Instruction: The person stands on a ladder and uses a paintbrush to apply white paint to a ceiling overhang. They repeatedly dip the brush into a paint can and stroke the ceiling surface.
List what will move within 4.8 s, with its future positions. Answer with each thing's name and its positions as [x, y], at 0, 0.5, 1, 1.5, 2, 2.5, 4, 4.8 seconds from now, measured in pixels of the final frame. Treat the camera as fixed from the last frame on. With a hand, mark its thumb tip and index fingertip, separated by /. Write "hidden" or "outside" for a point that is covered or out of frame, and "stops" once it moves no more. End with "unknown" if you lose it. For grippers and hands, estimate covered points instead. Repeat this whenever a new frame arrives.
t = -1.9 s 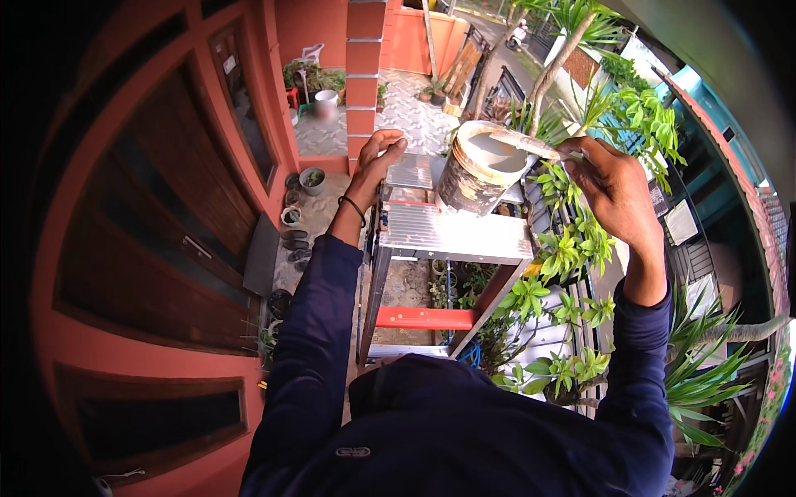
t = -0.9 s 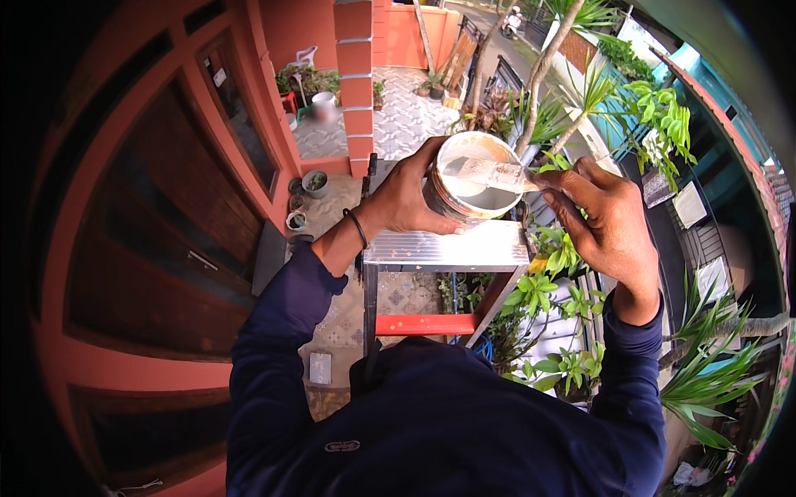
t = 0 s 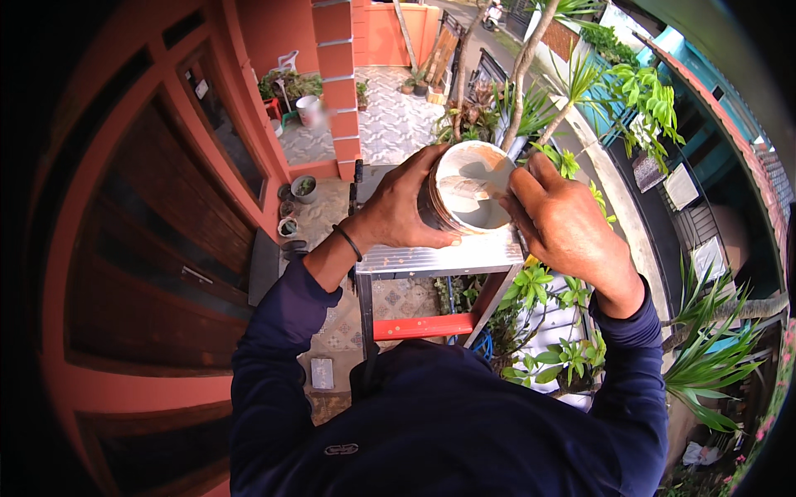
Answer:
small paint can: [468, 189] [470, 188] [470, 189] [471, 187] [457, 179] [447, 178] [446, 178] [441, 181]
paintbrush: [485, 191] [483, 188] [481, 191] [489, 186] [504, 169] [490, 170] [494, 164] [487, 168]
left hand: [454, 241]/[451, 144] [451, 239]/[451, 148] [453, 240]/[452, 148] [454, 238]/[453, 148] [449, 226]/[440, 142] [446, 222]/[431, 141] [445, 227]/[430, 146] [441, 224]/[422, 139]
right hand: [517, 206]/[525, 190] [511, 205]/[524, 196] [520, 207]/[521, 190] [524, 199]/[535, 189] [550, 190]/[559, 187] [536, 190]/[545, 185] [535, 194]/[538, 180] [512, 196]/[518, 183]

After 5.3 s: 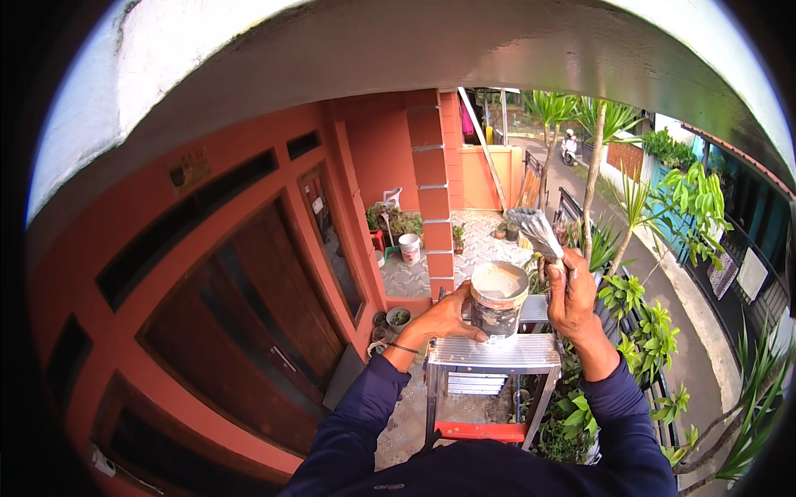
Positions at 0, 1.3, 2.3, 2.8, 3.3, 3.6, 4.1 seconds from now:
paintbrush: [544, 241] [476, 104] [447, 88] [449, 100] [456, 94] [458, 112] [463, 91]
left hand: [487, 341]/[481, 280] [485, 344]/[481, 293] stops
right hand: [550, 266]/[556, 251] [472, 155]/[485, 124] [450, 114]/[450, 88] [450, 126]/[448, 120] [448, 99]/[451, 117] [463, 147]/[465, 160] [466, 101]/[465, 104]

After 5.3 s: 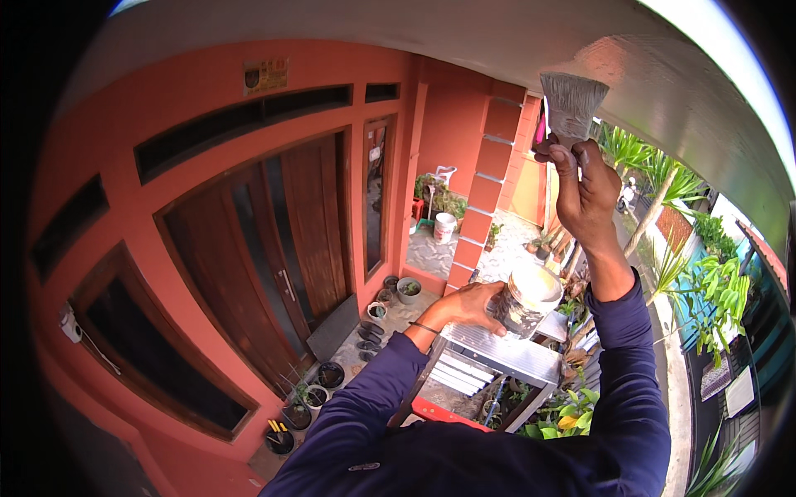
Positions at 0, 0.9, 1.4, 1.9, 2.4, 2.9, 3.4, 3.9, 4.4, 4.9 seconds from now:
paintbrush: [571, 119] [574, 130] [578, 55] [562, 84] [554, 61] [525, 60] [479, 83] [555, 76] [539, 107] [535, 89]
right hand: [551, 149]/[555, 147] [575, 177]/[562, 137] [537, 87]/[554, 85] [525, 126]/[542, 121] [525, 117]/[544, 99] [528, 115]/[540, 108] [499, 126]/[510, 114] [540, 101]/[539, 102] [534, 128]/[530, 131] [528, 104]/[524, 104]

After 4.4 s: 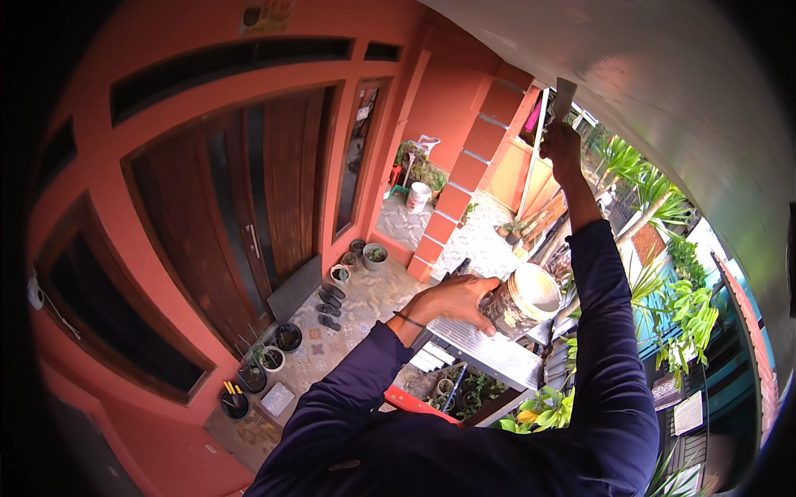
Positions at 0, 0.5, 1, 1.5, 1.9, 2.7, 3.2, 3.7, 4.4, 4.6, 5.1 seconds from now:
paintbrush: [562, 103] [568, 85] [571, 97] [575, 91] [621, 117] [650, 128] [585, 124] [675, 186] [588, 83] [575, 84] [568, 95]
right hand: [552, 123]/[546, 125] [556, 98]/[552, 97] [556, 134]/[546, 130] [560, 109]/[555, 111] [627, 138]/[608, 132] [618, 144]/[607, 140] [577, 144]/[561, 142] [620, 226]/[607, 205] [569, 95]/[562, 100] [560, 99]/[555, 103] [558, 106]/[555, 112]

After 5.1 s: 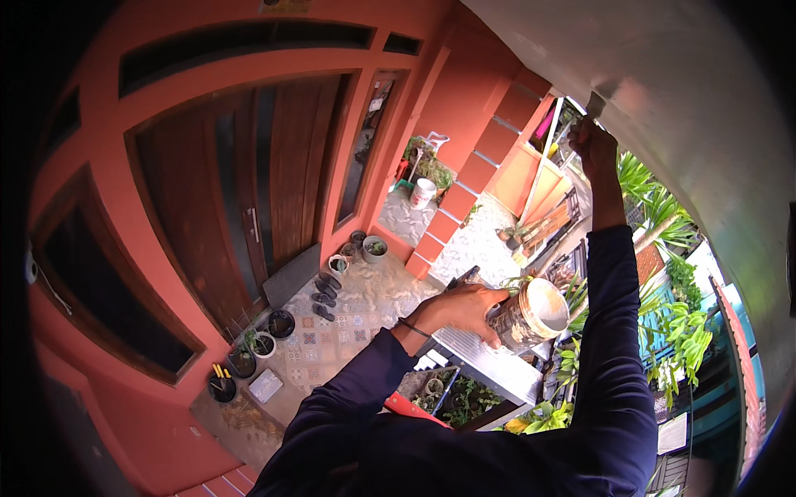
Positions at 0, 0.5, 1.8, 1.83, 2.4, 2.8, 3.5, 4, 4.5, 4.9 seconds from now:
small paint can: [529, 316] [527, 314] [523, 311] [522, 312] [528, 314] [528, 316] [534, 333] [536, 335] [537, 335] [532, 324]
paintbrush: [593, 109] [599, 107] [597, 294] [595, 297] [575, 314] [571, 327] [556, 336] [548, 338] [551, 336] [563, 328]
left hand: [490, 345]/[500, 305] [491, 345]/[499, 305] [485, 345]/[504, 299] [485, 345]/[505, 298] [495, 346]/[523, 289] [504, 350]/[532, 288] [499, 359]/[538, 297] [501, 361]/[541, 299] [501, 362]/[540, 297] [502, 355]/[533, 292]
right hand: [582, 119]/[578, 125] [581, 143]/[572, 145] [618, 317]/[619, 304] [618, 319]/[618, 306] [604, 332]/[603, 317] [601, 348]/[604, 335] [578, 371]/[577, 345] [567, 374]/[568, 348] [571, 372]/[572, 349] [592, 352]/[591, 342]

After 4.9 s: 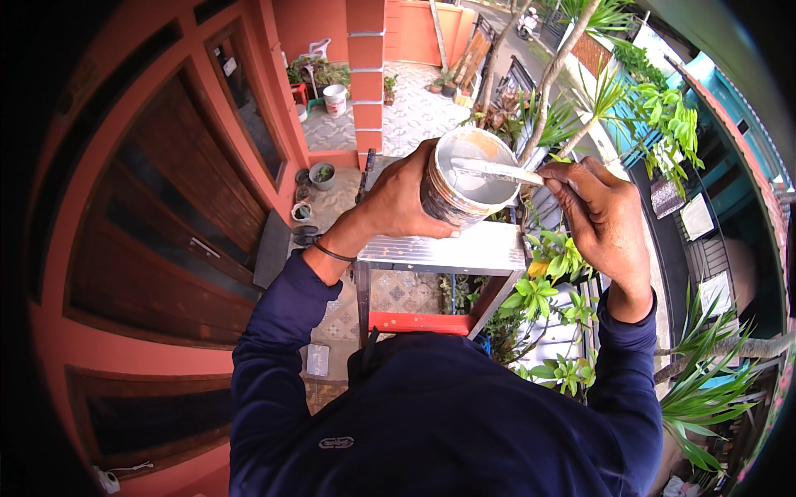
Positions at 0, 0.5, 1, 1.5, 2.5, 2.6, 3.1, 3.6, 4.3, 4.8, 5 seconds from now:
small paint can: [469, 179] [458, 174] [460, 177] [458, 174] [453, 169] [452, 171] [449, 170] [450, 170] [453, 170] stops
paintbrush: [502, 171] [496, 157] [491, 158] [500, 150] hidden hidden hidden hidden hidden outside outside
left hand: [453, 233]/[450, 142] [449, 227]/[442, 142] [452, 232]/[444, 143] [454, 234]/[444, 144] [437, 229]/[419, 157] [436, 228]/[421, 157] [436, 228]/[424, 159] [437, 231]/[422, 161] [436, 231]/[420, 156] [439, 232]/[424, 155] [440, 234]/[428, 157]
right hand: [559, 187]/[550, 173] [557, 179]/[544, 160] [548, 178]/[542, 166] [524, 177]/[527, 162] unknown

